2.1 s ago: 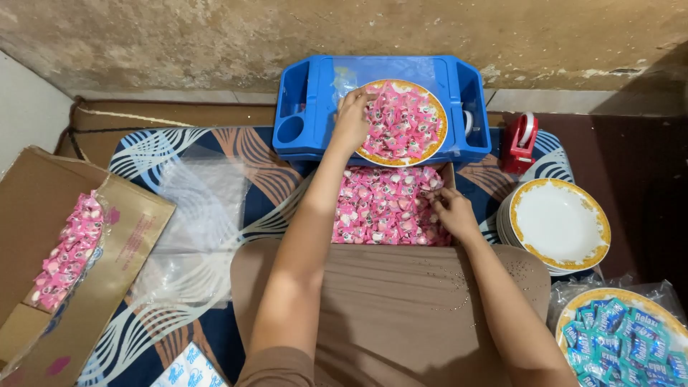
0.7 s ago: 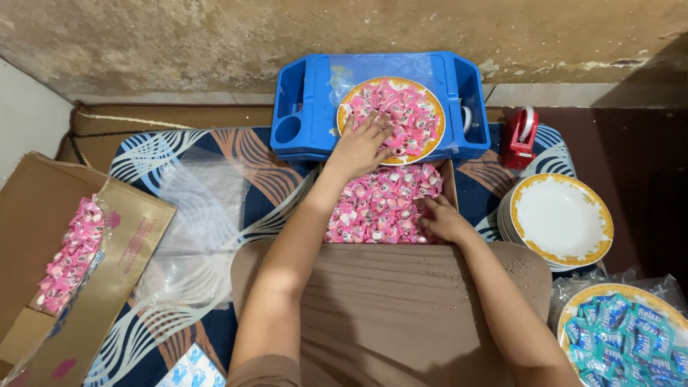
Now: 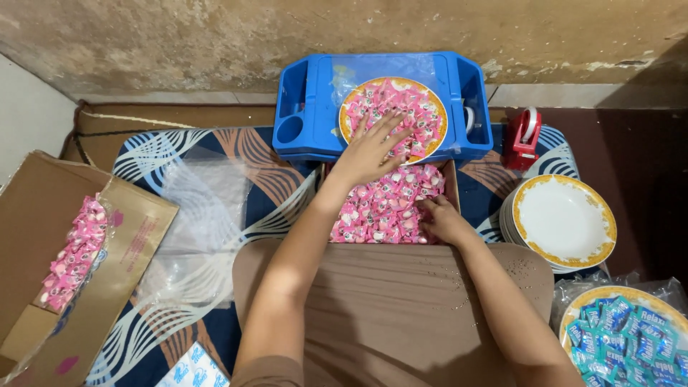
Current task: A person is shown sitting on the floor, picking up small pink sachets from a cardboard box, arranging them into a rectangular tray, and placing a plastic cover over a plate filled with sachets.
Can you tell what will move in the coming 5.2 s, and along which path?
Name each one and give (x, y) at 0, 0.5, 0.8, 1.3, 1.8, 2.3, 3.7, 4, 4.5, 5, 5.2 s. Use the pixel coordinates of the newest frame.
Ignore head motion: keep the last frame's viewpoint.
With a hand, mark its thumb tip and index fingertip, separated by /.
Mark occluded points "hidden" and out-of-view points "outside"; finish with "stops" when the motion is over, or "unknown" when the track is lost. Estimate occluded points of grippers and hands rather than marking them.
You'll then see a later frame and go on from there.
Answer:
handful of pink sachets: hidden hidden (358, 215) (344, 207) (341, 205) (368, 130) hidden hidden hidden hidden hidden
handful of pink sachets: hidden hidden (413, 210) (419, 204) (421, 201) (420, 202) (432, 199) (445, 177) (418, 122) (417, 126) hidden
left hand: (404, 157)/(412, 131) (364, 235)/(367, 215) (360, 225)/(365, 217) (348, 204)/(350, 198) (337, 190)/(337, 189) (360, 121)/(369, 113) (370, 161)/(372, 146) (364, 161)/(363, 142) (350, 212)/(350, 199) (355, 217)/(352, 209) (361, 224)/(356, 205)
right hand: (421, 227)/(418, 206) (408, 237)/(393, 207) (415, 218)/(406, 207) (420, 210)/(416, 201) (423, 204)/(423, 198) (427, 205)/(425, 198) (433, 196)/(430, 193) (448, 178)/(441, 167) (416, 122)/(414, 119) (430, 132)/(412, 122) (440, 132)/(430, 119)

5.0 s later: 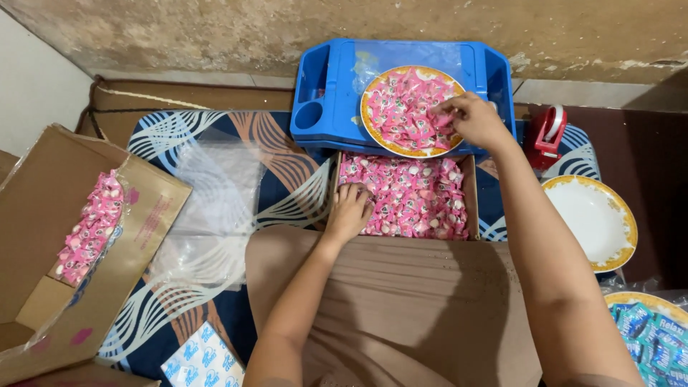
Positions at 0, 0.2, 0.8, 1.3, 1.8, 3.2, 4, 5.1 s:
handful of pink sachets: hidden hidden hidden (360, 194) (369, 194) (388, 105) hidden hidden
handful of pink sachets: hidden hidden hidden (430, 201) (438, 194) (435, 197) (471, 150) hidden
left hand: (372, 206)/(370, 198) (378, 213)/(374, 194) (370, 218)/(375, 200) (362, 193)/(367, 178) (372, 205)/(367, 173) (384, 120)/(394, 98) (365, 206)/(367, 195) (364, 155)/(355, 132)
right hand: (456, 124)/(438, 112) (467, 124)/(458, 110) (414, 235)/(404, 208) (432, 211)/(423, 197) (437, 198)/(435, 180) (436, 200)/(433, 185) (467, 154)/(480, 128) (421, 130)/(426, 104)

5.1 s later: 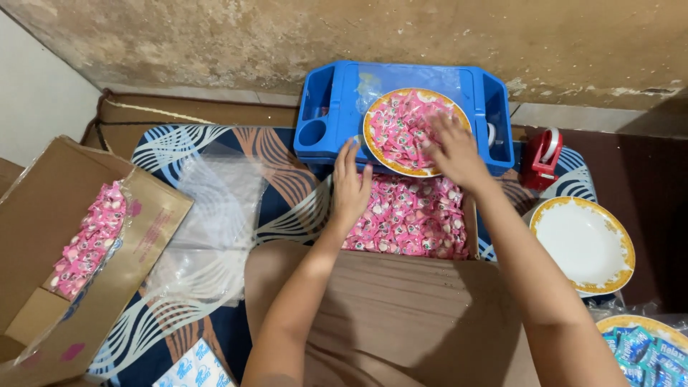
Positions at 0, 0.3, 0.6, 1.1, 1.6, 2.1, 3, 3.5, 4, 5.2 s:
clear plastic bag: (410, 84) (410, 84) (410, 84) (410, 84) (410, 84) (410, 84) (410, 84) (410, 84) (410, 84) (415, 114)
left hand: (369, 166)/(360, 144) (406, 138)/(410, 115) (406, 145)/(404, 121) (390, 130)/(392, 103) (379, 132)/(385, 121) (393, 145)/(402, 119) (363, 109)/(371, 99) (376, 136)/(369, 104) (374, 123)/(366, 107) (370, 142)/(361, 123)
right hand: (424, 143)/(429, 119) (417, 147)/(417, 126) (418, 153)/(418, 130) (417, 148)/(419, 122) (405, 138)/(404, 117) (411, 130)/(409, 112) (387, 145)/(385, 128) (429, 144)/(427, 133) (457, 151)/(463, 137) (450, 152)/(459, 144)

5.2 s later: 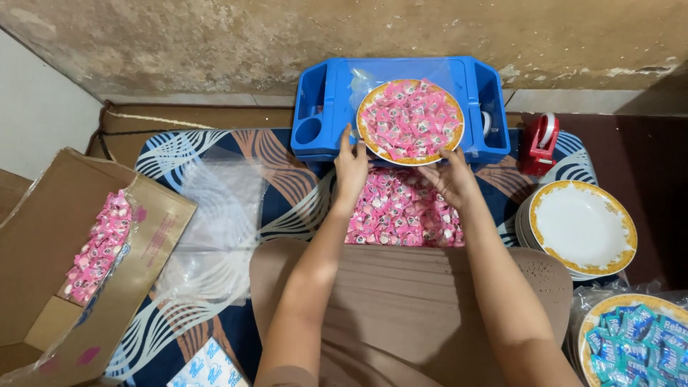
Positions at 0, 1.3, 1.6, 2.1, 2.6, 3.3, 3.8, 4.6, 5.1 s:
yellow-rimmed plate of pink sachets: (410, 121) (420, 112) (421, 111) (422, 113) (421, 114) (418, 118) (418, 118) (418, 127) (420, 135)
clear plastic bag: (404, 113) (420, 128) (423, 134) (427, 144) (427, 147) (420, 149) (418, 151) stops
left hand: (361, 143)/(351, 125) (384, 175)/(386, 179) (368, 166)/(381, 188) (382, 176)/(382, 179) (385, 191)/(386, 187) (374, 188)/(374, 181) (374, 180)/(373, 174) (368, 160)/(374, 155) (374, 179)/(372, 170)
right hand: (443, 148)/(451, 140) (424, 150)/(446, 136) (424, 148)/(448, 133) (426, 150)/(449, 133) (426, 149)/(449, 133) (421, 194)/(425, 177) (544, 200)/(518, 195) (480, 151)/(477, 153) (478, 163)/(472, 168)

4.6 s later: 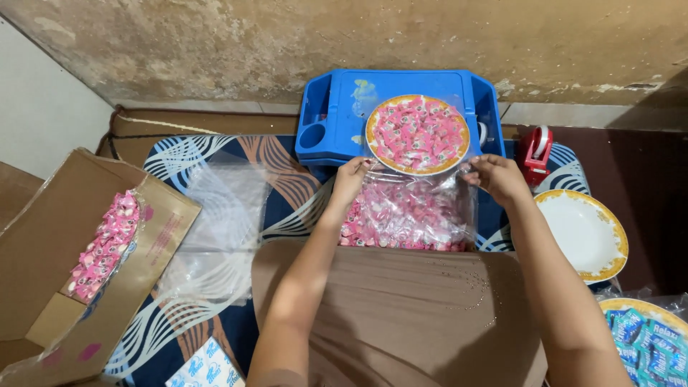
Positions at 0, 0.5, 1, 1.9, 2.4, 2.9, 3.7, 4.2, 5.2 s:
yellow-rimmed plate of pink sachets: (417, 134) (418, 142) (420, 142) (433, 148) (532, 181) (674, 353) outside outside outside
clear plastic bag: (416, 164) (417, 161) (419, 157) (436, 160) (534, 191) (672, 360) outside outside outside
empty yellow-rimmed white plate: (579, 234) (579, 234) (579, 234) (579, 234) (579, 234) (579, 234) (579, 234) (579, 234) (555, 224)
left hand: (368, 165)/(374, 161) (374, 183)/(372, 175) (370, 175)/(368, 161) (416, 178)/(405, 170) (486, 220)/(482, 196) (599, 362)/(607, 327) outside outside (516, 221)/(508, 212)
right hand: (475, 159)/(473, 161) (473, 170)/(469, 175) (470, 173)/(473, 179) (497, 195)/(488, 198) (571, 253)/(593, 224) outside outside outside (583, 241)/(607, 238)

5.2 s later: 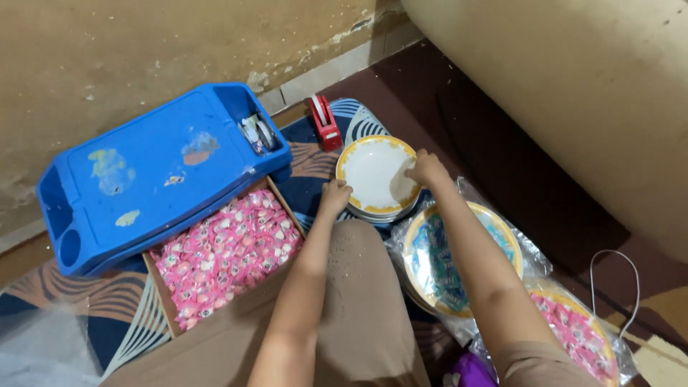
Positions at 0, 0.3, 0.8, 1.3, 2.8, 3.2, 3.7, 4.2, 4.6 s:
empty yellow-rimmed white plate: (378, 174) (380, 176) (379, 157) (234, 187) (212, 186) stops
clear plastic bag: hidden hidden hidden hidden outside (95, 386) (62, 363) (123, 219) (193, 176)
left hand: (352, 190)/(346, 185) (350, 193)/(339, 188) (347, 177)/(339, 172) (206, 217)/(194, 212) (150, 371)/(123, 365) (151, 362)/(147, 361) (96, 362)/(94, 360) (83, 344)/(75, 337) (141, 270)/(135, 273)
right hand: (405, 174)/(419, 161) (408, 182)/(427, 163) (412, 157)/(423, 149) (276, 185)/(280, 159) (166, 308)/(162, 309) (167, 305)/(164, 302) (97, 295)/(99, 282) (196, 203)/(188, 183) (276, 175)/(282, 170)

